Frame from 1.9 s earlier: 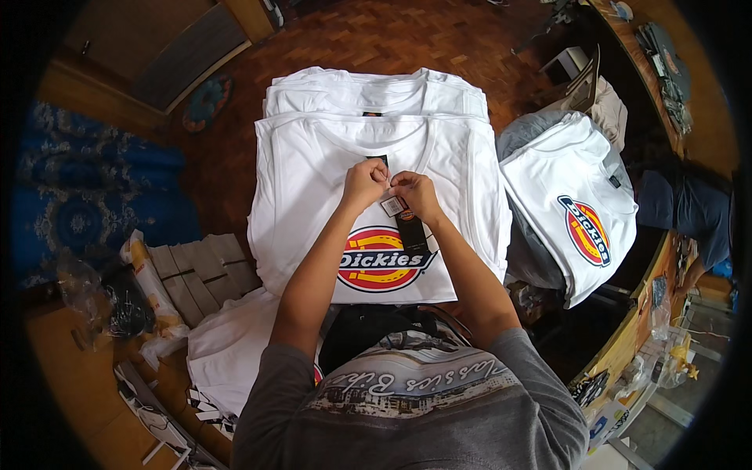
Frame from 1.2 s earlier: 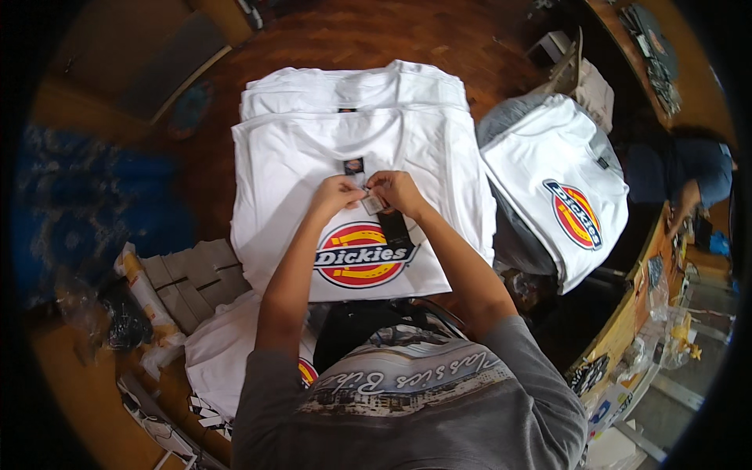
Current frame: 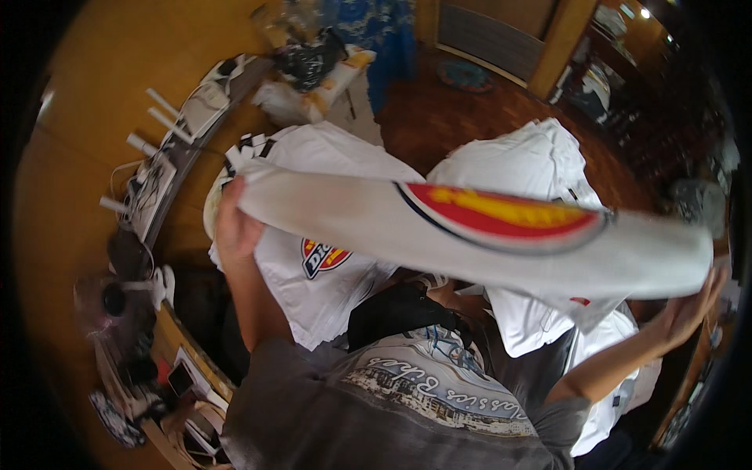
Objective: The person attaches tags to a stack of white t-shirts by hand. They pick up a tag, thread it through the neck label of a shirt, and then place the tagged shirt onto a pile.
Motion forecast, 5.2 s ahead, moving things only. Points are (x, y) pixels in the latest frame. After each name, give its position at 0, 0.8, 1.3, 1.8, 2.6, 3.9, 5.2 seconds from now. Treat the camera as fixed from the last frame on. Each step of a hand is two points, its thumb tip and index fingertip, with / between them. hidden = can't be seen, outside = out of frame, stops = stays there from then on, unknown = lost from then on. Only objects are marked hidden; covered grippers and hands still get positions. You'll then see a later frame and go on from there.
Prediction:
white Dickies tank top: (470, 235) (322, 228) (319, 225) (320, 221) (324, 176) stops
white Dickies tank top: (517, 174) (517, 174) (517, 174) (517, 174) (540, 232) (677, 366) (586, 382)
left hand: (236, 178)/(255, 166) (270, 331)/(270, 321) (248, 277)/(239, 285) (271, 264)/(271, 248) (426, 180)/(417, 168) (704, 221)/(707, 228) (556, 254)/(557, 249)
right hand: (704, 273)/(711, 255) (431, 185)/(430, 177) (412, 209)/(413, 192) (472, 257)/(470, 244) (501, 340)/(506, 347) unknown

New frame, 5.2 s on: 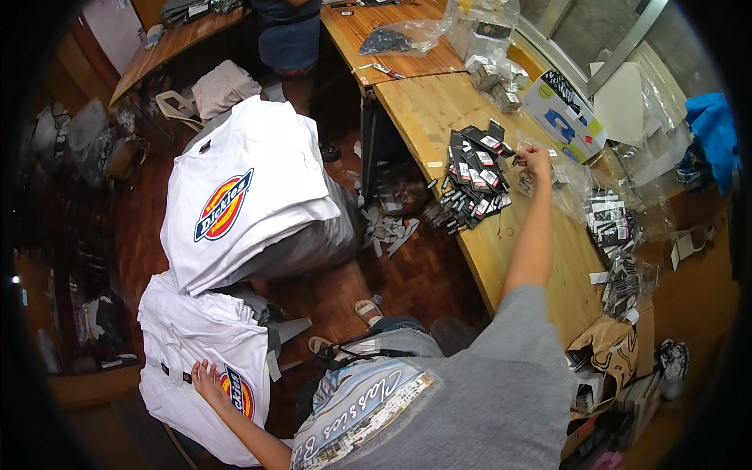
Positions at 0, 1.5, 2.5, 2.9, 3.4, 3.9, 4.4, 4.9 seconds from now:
black hang tag: hidden (199, 389) (225, 419) (247, 411) (258, 406) (242, 394) stops
black hang tag: hidden (195, 373) (201, 359) (194, 363) stops
left hand: (198, 366)/(195, 362) (194, 381)/(179, 365) (199, 415)/(201, 403) (218, 394)/(217, 382) (231, 384)/(232, 380) (195, 367)/(199, 369) (190, 374)/(199, 371) (195, 373)/(203, 372)
right hand: (517, 148)/(517, 150) (190, 318)/(191, 320) (208, 343)/(196, 335) (201, 369)/(208, 378) (188, 342)/(186, 340) (188, 357)/(190, 356) (191, 365)/(192, 362) (195, 374)/(197, 372)

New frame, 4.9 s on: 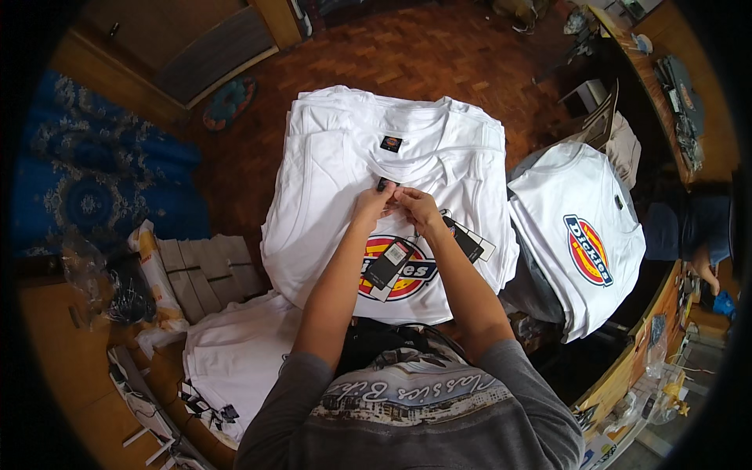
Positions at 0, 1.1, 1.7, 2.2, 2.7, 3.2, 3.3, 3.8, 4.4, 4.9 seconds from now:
black hang tag: (388, 264) (387, 264) (387, 264) (387, 264) (387, 264) (388, 263) (389, 264) (386, 263) (383, 255) (391, 246)
left hand: (389, 184)/(390, 193) (381, 182)/(384, 191) (381, 182)/(384, 193) (384, 188)/(387, 195) (379, 188)/(380, 193) (383, 194)/(381, 195) (382, 193)/(380, 195) (367, 186)/(369, 186) (389, 208)/(390, 200) (394, 207)/(396, 202)
right hand: (395, 191)/(393, 190) (394, 197)/(394, 195) (399, 194)/(401, 192) (387, 198)/(385, 192) (388, 200)/(388, 204) (389, 198)/(389, 202) (393, 197)/(390, 197) (402, 223)/(407, 215) (401, 219)/(402, 213) (409, 215)/(407, 208)

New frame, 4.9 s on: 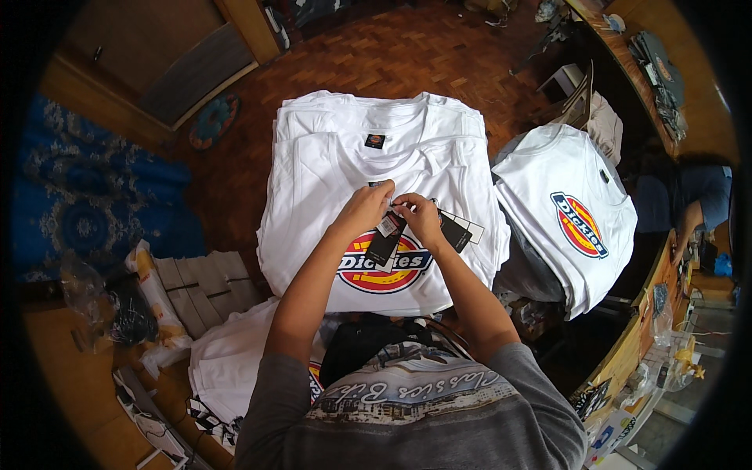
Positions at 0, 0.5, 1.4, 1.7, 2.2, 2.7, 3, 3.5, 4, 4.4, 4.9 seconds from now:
black hang tag: (456, 233) (456, 233) (456, 233) (456, 233) (456, 233) (447, 233) (452, 231) (453, 234) (447, 235) (410, 201) (403, 226)
left hand: (384, 201)/(386, 195) (387, 202)/(389, 195) (387, 200)/(390, 192) (391, 200)/(392, 193) (390, 208)/(391, 188) (375, 212)/(378, 200) (364, 160)/(359, 158) (376, 155)/(376, 141) (438, 216)/(440, 206) (410, 177)/(401, 176) (370, 145)/(370, 140)
right hand: (400, 208)/(398, 202) (400, 210)/(399, 204) (403, 207)/(401, 202) (402, 207)/(400, 202) (398, 213)/(395, 210) (423, 202)/(417, 197) (423, 215)/(422, 212) (417, 217)/(415, 212) (471, 150)/(469, 155) (428, 135)/(426, 139) (407, 145)/(404, 141)

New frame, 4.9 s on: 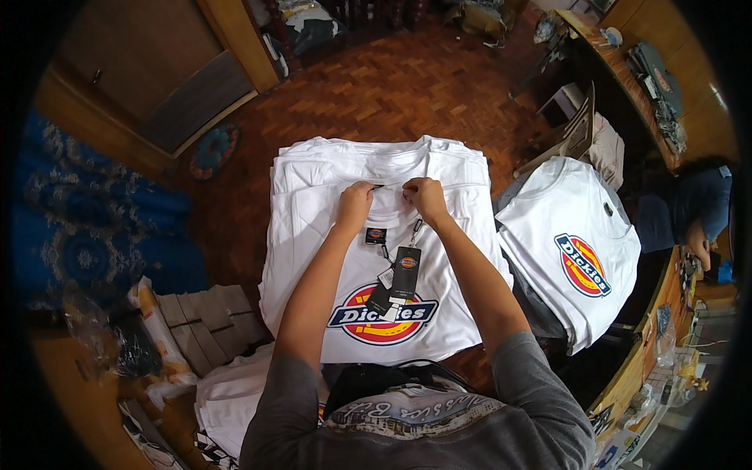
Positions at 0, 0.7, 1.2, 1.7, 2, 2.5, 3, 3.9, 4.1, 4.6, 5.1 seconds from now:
left hand: (370, 192)/(371, 187) (370, 191)/(368, 187) (370, 195)/(369, 189) (370, 191)/(371, 188) (361, 188)/(363, 191) (369, 193)/(368, 194) (355, 192)/(351, 195) (357, 215)/(357, 215) (366, 226)/(364, 226) (386, 204)/(387, 200) (387, 208)/(388, 202)
right hand: (408, 191)/(405, 187) (386, 187)/(388, 184) (380, 197)/(380, 194) (371, 201)/(371, 198) (376, 194)/(377, 194) (377, 194)/(376, 195) (419, 218)/(421, 216) (406, 219)/(402, 213) (404, 218)/(400, 212) (399, 216)/(396, 210) (396, 219)/(393, 210)

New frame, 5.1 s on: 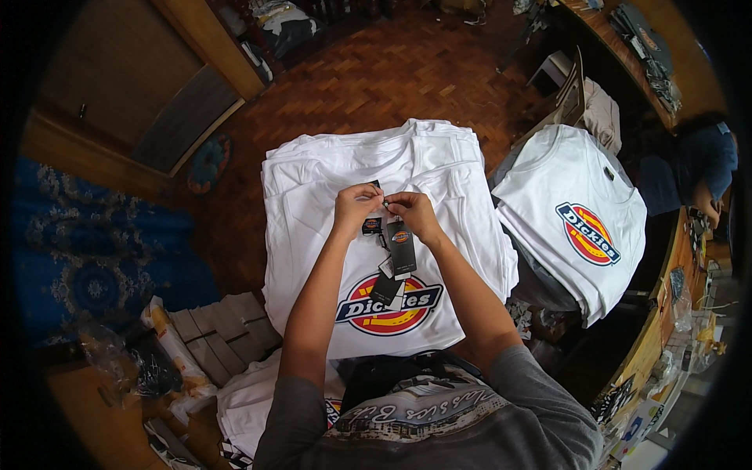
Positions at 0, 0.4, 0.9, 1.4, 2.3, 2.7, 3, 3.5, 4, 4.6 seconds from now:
white Dickies tank top: (378, 268) (378, 268) (378, 268) (376, 265) (401, 399) outside outside outside stops
white Dickies tank top: (370, 167) (370, 167) (370, 167) (370, 167) (370, 167) (370, 167) (370, 167) (370, 167) (378, 212) (405, 340)
black hang tag: (401, 247) (400, 247) (398, 246) (436, 152) (418, 140) (418, 140) (418, 140) (418, 140) (418, 140) (394, 370)
left hand: (380, 198)/(381, 191) (376, 205)/(376, 205) (365, 206)/(359, 209) (303, 327)/(282, 320) (290, 468)/(278, 440) outside outside (310, 377)/(308, 378) (293, 315)/(276, 314) outside
right hand: (391, 207)/(386, 199) (393, 209)/(389, 194) (402, 211)/(415, 189) (460, 152)/(469, 120) (581, 253)/(570, 233) (163, 415)/(156, 408) (217, 384)/(217, 387) (471, 277)/(476, 263) (494, 288)/(503, 282) (567, 318)/(542, 297)

